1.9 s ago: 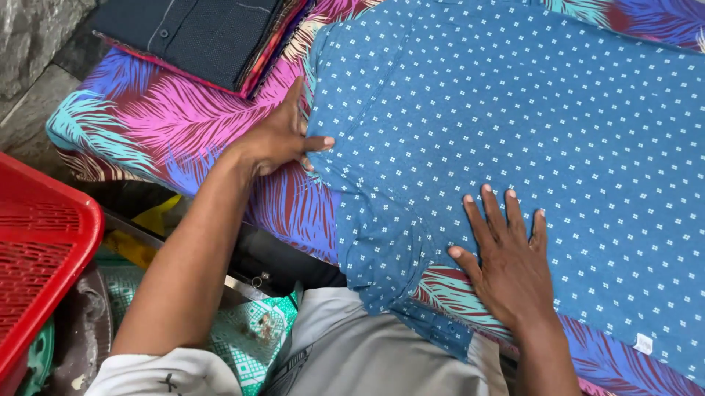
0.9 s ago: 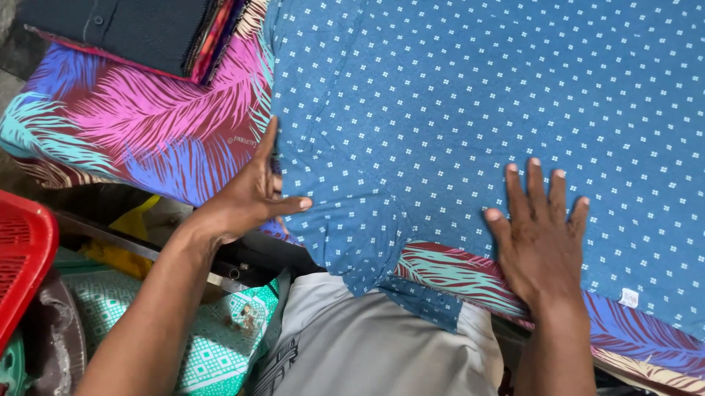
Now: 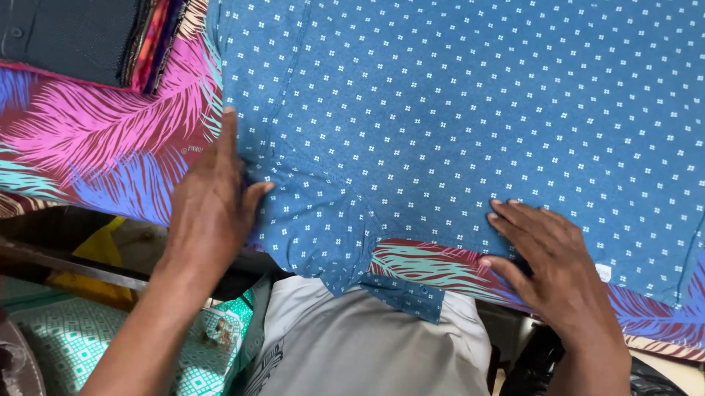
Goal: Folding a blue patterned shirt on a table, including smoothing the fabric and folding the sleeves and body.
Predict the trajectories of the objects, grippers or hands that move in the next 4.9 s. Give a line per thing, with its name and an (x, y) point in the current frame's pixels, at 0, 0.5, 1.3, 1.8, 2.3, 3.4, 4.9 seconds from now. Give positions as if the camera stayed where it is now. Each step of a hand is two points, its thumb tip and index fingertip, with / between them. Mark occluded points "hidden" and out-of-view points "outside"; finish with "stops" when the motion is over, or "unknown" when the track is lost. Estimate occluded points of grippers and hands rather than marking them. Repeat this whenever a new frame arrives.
blue patterned shirt: (446, 97) (451, 96) (459, 86) (449, 90) (436, 110) (448, 93) (442, 115)
left hand: (277, 192)/(237, 112) (392, 230)/(402, 225) (453, 190)/(467, 125) (360, 148)/(346, 78) (344, 194)/(364, 128) (275, 201)/(345, 199) (279, 234)/(306, 235)
right hand: (482, 266)/(487, 218) (518, 257)/(518, 245) (589, 198)/(615, 152) (509, 185)/(526, 139) (411, 265)/(392, 232) (396, 202)/(369, 196) (594, 273)/(562, 219)

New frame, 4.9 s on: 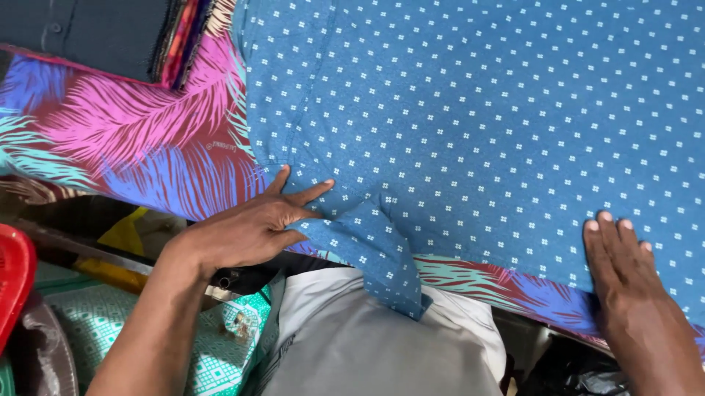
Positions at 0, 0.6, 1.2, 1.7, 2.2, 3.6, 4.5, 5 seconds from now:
blue patterned shirt: (468, 116) (457, 108) (447, 96) (418, 93) (397, 94) (404, 74) (396, 72) (407, 77)
left hand: (299, 230)/(325, 232) (229, 64)/(216, 82) (227, 22)/(229, 22) (263, 50)/(257, 17) (270, 55)/(275, 51) (270, 51)/(250, 15) (265, 47)/(250, 13) (259, 32)/outside
right hand: (622, 283)/(590, 225) (578, 290)/(556, 234) (526, 255)/(493, 190) outside (310, 23)/(262, 29) (289, 10)/(274, 8) (261, 31)/(272, 17) (262, 22)/(271, 27)

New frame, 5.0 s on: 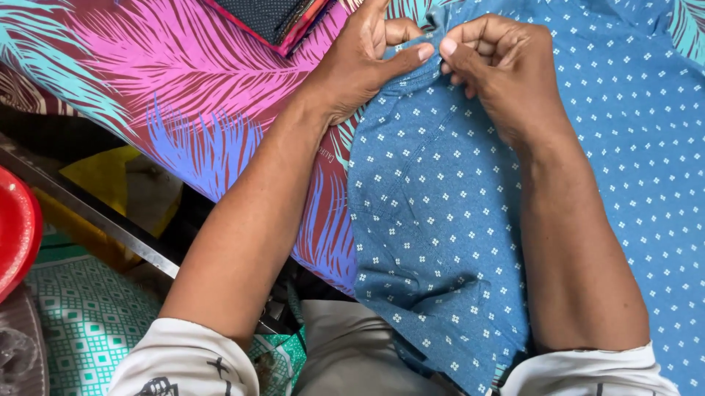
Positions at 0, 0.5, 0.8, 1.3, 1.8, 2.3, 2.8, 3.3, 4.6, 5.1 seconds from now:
blue patterned shirt: (595, 192) (598, 192) (602, 191) (596, 204) (598, 205) (598, 209) (589, 222) (638, 270) (645, 262) (638, 232)
left hand: (432, 53)/outside (433, 59)/outside (441, 54)/outside (440, 46)/outside (445, 60)/outside (446, 76)/outside (420, 30)/outside (405, 338)/(471, 244) (444, 266)/(434, 290) (461, 199)/(447, 135)
right hand: (439, 43)/(444, 52) (452, 39)/(461, 27) (463, 23)/(460, 26) (457, 36)/(465, 32) (456, 30)/(448, 28) (451, 52)/(448, 41) (571, 67)/(575, 60) outside/(544, 356) unknown

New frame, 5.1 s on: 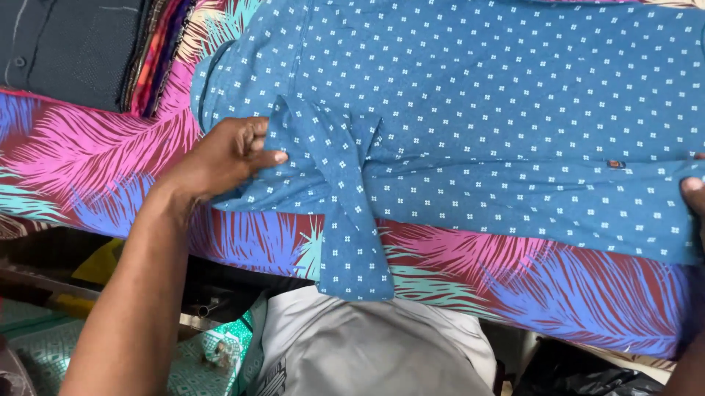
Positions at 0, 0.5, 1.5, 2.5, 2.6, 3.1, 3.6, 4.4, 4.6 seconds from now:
blue patterned shirt: (452, 121) (454, 117) (437, 113) (450, 115) (450, 118) (455, 119) stops
left hand: (286, 159)/(272, 118) (278, 178)/(289, 116) (261, 175)/(276, 128) (288, 163)/(291, 121) (290, 158)/(291, 112) (349, 124)/(310, 107) (327, 89)/(315, 84) (363, 65)/(337, 61) (355, 63)/(333, 63)

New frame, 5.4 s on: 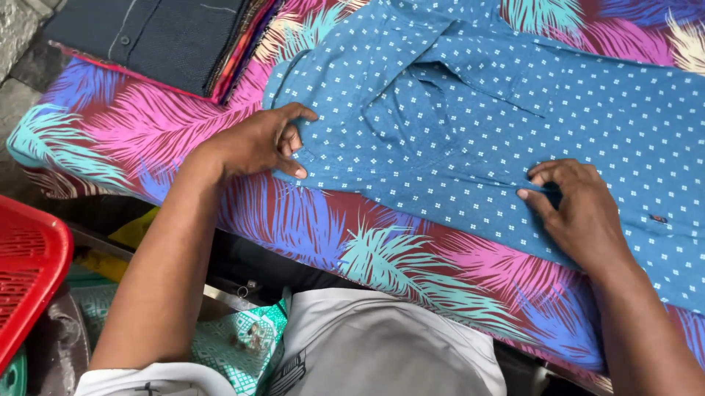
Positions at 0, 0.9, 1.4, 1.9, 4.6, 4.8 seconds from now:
blue patterned shirt: (507, 143) (495, 142) (495, 139) (488, 141) (506, 141) (501, 146)
left hand: (302, 180)/(319, 125) (342, 144)/(362, 120) (412, 197)/(421, 143) (411, 202)/(422, 140) (338, 207)/(348, 157) (327, 183)/(348, 169)
right hand: (523, 196)/(535, 187) (489, 88)/(501, 67) (484, 77)/(523, 35) (498, 68)/(525, 44) (670, 301)/(675, 305) (677, 297)/(669, 283)

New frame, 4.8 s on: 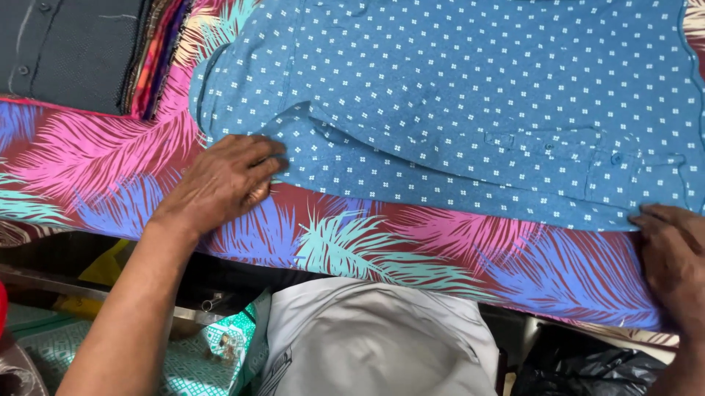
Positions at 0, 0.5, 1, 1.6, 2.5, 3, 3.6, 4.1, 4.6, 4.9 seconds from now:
blue patterned shirt: (441, 108) (440, 123) (428, 151) (417, 147) (420, 149) (418, 148) (419, 149) (414, 155) stops
left hand: (269, 181)/(288, 163) (225, 197)/(274, 173) (278, 240)/(271, 200) (294, 192)/(275, 173) (249, 209)/(230, 193) (228, 210)/(220, 201) (195, 227)/(229, 210) (340, 257)/(342, 192) (349, 245)/(338, 185) (344, 246)/(327, 182)
right hand: (644, 229)/(635, 216) (654, 272)/(637, 237) (584, 289)/(575, 252) (490, 220)/(451, 197) (577, 269)/(545, 216) (601, 284)/(570, 217) (574, 292)/(573, 228) (414, 258)/(429, 191) (363, 235)/(362, 183) (363, 235)/(371, 177)

